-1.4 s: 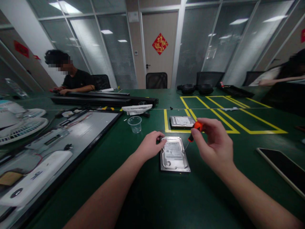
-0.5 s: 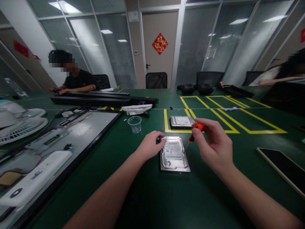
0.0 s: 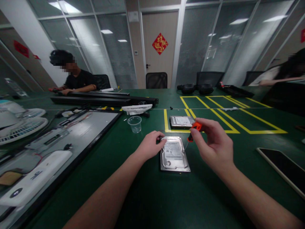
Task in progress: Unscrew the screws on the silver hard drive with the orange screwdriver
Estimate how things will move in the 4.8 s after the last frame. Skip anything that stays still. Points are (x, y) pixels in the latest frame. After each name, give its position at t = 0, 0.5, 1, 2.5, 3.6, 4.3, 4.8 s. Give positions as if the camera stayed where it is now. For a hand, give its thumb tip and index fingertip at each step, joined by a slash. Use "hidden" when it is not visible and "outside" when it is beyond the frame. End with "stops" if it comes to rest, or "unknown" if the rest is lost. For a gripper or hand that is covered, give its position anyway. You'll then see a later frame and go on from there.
right hand: (193, 132)/(195, 119) (196, 132)/(195, 119) (198, 130)/(197, 121) (193, 134)/(194, 119) (194, 132)/(194, 119) (199, 130)/(195, 119) (192, 132)/(195, 120)

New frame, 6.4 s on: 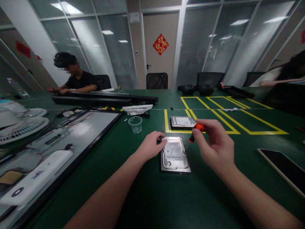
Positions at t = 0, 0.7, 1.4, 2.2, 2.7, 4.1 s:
right hand: (194, 132)/(196, 121) (192, 133)/(199, 122) (195, 132)/(198, 121) (195, 132)/(200, 123) (201, 130)/(197, 120) (194, 133)/(194, 120)

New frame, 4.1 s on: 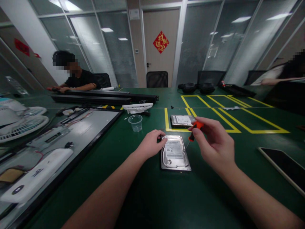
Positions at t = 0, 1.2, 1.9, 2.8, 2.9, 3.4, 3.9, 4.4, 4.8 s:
right hand: (194, 131)/(195, 119) (194, 131)/(201, 122) (194, 130)/(201, 122) (193, 131)/(199, 122) (193, 132)/(199, 121) (192, 132)/(193, 119) (191, 133)/(194, 118) (196, 130)/(198, 121) (199, 129)/(195, 118)

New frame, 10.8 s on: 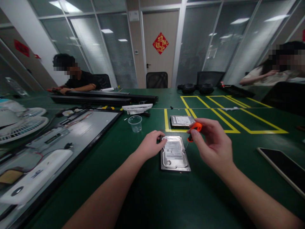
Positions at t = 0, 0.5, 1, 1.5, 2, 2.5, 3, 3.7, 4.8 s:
right hand: (192, 133)/(195, 121) (191, 133)/(194, 120) (193, 132)/(194, 120) (193, 132)/(195, 121) (198, 130)/(196, 120) (199, 130)/(198, 119) (195, 131)/(195, 120) (198, 130)/(196, 120) (193, 132)/(195, 122)

